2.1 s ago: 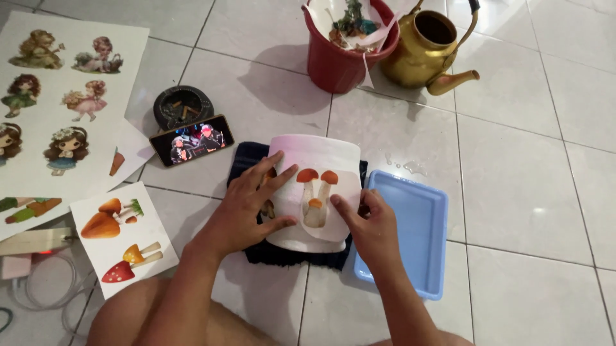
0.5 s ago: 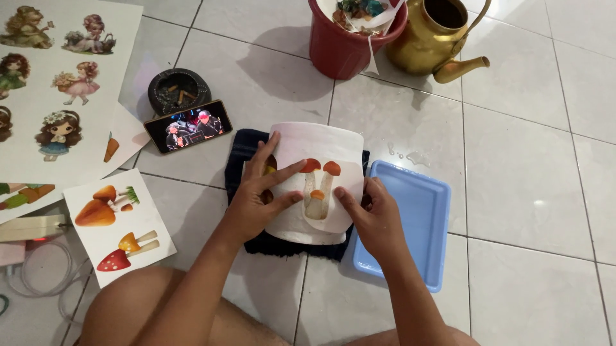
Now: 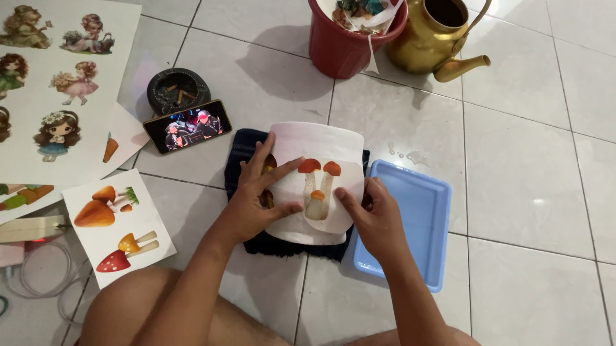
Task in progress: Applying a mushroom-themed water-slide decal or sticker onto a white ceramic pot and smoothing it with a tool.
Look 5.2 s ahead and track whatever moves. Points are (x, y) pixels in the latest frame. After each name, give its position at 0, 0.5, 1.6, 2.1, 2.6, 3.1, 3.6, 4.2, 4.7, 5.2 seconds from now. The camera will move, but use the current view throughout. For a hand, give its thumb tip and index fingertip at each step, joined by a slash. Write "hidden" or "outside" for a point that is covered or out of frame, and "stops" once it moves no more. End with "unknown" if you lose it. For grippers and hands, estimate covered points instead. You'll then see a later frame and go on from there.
left hand: (305, 207)/(303, 159) (306, 222)/(302, 159) (303, 214)/(305, 165) (306, 209)/(312, 173) (308, 215)/(313, 170) (314, 215)/(321, 172) (315, 220)/(319, 170) (316, 215)/(320, 164) (324, 217)/(325, 158) (321, 219)/(322, 154)
right hand: (337, 187)/(349, 206) (338, 189)/(350, 205) (354, 186)/(355, 208) stops

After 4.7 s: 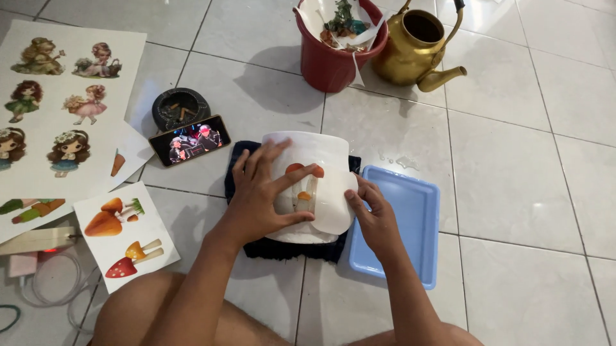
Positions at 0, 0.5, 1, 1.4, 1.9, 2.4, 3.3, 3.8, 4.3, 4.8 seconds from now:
white decal backing paper: (334, 202) (335, 201) (335, 201) (334, 203) (335, 202) (332, 203) (340, 203) (354, 185) hidden hidden
left hand: (318, 221)/(316, 165) (315, 223)/(314, 162) (317, 218)/(318, 172) (313, 220)/(323, 178) (316, 213)/(318, 175) (315, 216)/(322, 172) (330, 205)/(305, 158) (331, 218)/(281, 154) (332, 220)/(278, 155) (326, 229)/(277, 155)
right hand: (347, 191)/(348, 211) (349, 190)/(350, 211) (349, 190)/(349, 211) (348, 193)/(345, 207) (351, 193)/(347, 208) (349, 193)/(346, 210) (356, 191)/(345, 196) (325, 181)/(358, 156) (329, 181)/(359, 154) (332, 187)/(363, 156)

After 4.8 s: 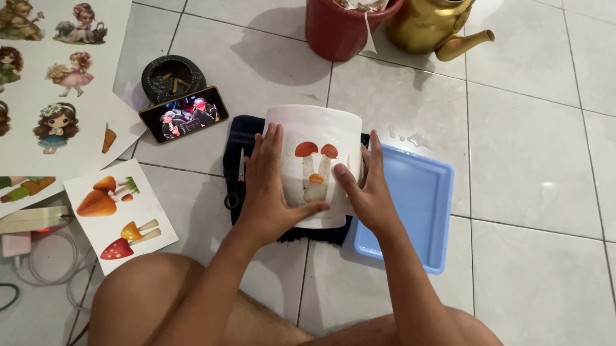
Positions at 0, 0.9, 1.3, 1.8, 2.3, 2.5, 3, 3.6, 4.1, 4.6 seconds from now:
white decal backing paper: hidden hidden hidden (363, 188) (404, 212) (385, 220) (399, 165) hidden hidden (313, 186)
left hand: (330, 212)/(277, 132) (318, 212)/(279, 133) (302, 207)/(279, 131) (304, 194)/(294, 135) (300, 183)/(291, 138) (295, 192)/(283, 147) (287, 240)/(281, 195) (294, 229)/(274, 172) (288, 228)/(263, 161) (307, 235)/(305, 185)
right hand: (337, 168)/(372, 134) (337, 147)/(376, 125) (346, 147)/(374, 128) (385, 158)/(383, 140) (423, 177)/(393, 160) (406, 189)/(372, 178) (408, 197)/(405, 164) (278, 211)/(285, 162) (290, 217)/(268, 190) (333, 211)/(312, 178)

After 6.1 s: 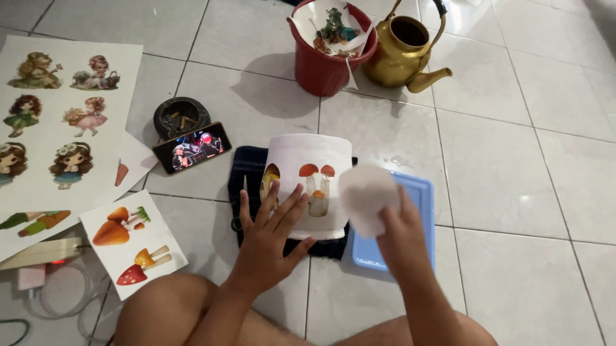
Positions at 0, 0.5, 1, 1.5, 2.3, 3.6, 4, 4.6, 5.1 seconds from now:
white decal backing paper: (368, 198) (335, 257) (302, 208) (302, 261) (366, 171) (281, 236) (318, 238) (317, 238) (328, 186)
left hand: (315, 239)/(306, 195) (322, 253)/(328, 249) (285, 217)/(279, 181) (277, 212)/(271, 179) (313, 235)/(311, 215) (240, 217)/(237, 195) (305, 249)/(302, 239) (328, 269)/(339, 260) (320, 239)/(306, 202)
right hand: (383, 212)/(380, 183) (337, 272)/(322, 241) (330, 210)/(305, 172) (324, 245)/(291, 226) (357, 177)/(363, 153) (303, 239)/(286, 219) (332, 240)/(322, 239) (344, 302)/(336, 232) (359, 208)/(344, 187)

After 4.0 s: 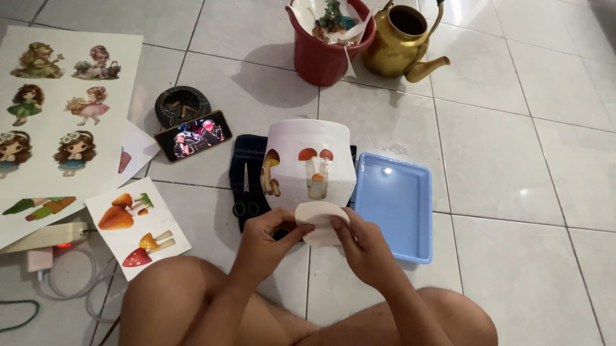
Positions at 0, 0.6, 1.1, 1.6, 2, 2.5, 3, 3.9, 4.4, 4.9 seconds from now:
white ceramic pot: (309, 171) (309, 171) (314, 172) (311, 170) (320, 177) (317, 173) (316, 176) (291, 175) (288, 173) (312, 173)
white decal backing paper: (321, 222) (318, 221) (331, 171) (353, 153) (391, 57) (356, 5) stops
slim metal craft knife: hidden hidden hidden hidden hidden hidden hidden hidden (349, 183) (395, 187)
left hand: (308, 231)/(306, 222) (331, 249)/(342, 239) (323, 222)/(310, 185) (330, 222)/(306, 174) (334, 218)/(312, 175) (328, 210)/(309, 168) (242, 208)/(225, 185) (235, 169)/(231, 151) (235, 164)/(231, 145) (318, 222)/(302, 177)
right hand: (334, 222)/(325, 222) (346, 279)/(339, 213) (361, 191)/(346, 171) (364, 170)/(364, 150) (409, 50)/(394, 53) (419, 70)/(425, 105) (408, 188)/(401, 227) (332, 200)/(332, 193) (348, 195)/(352, 197) (405, 220)/(402, 223)

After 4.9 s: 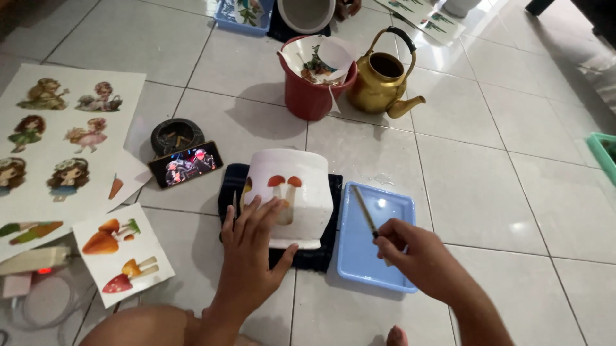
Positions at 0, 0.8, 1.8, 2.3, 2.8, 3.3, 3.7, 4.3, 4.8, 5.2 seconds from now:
slim metal craft knife: (367, 213) (382, 167) (372, 199) (361, 194) (364, 203) (365, 188) (360, 201) (353, 199) (350, 199) (347, 199)
left hand: (294, 246)/(278, 202) (313, 256)/(311, 190) (310, 244)/(297, 174) (304, 243)/(305, 181) (301, 247)/(297, 174) (297, 248)/(294, 175) (297, 252)/(293, 170) stops
right hand: (377, 244)/(375, 248) (406, 190)/(396, 183) (382, 187)/(380, 193) (359, 196)/(353, 186) (356, 197)/(351, 194) (358, 184)/(351, 187) (345, 196)/(347, 197) (337, 197)/(342, 199) (334, 196)/(339, 199) (331, 198)/(336, 198)

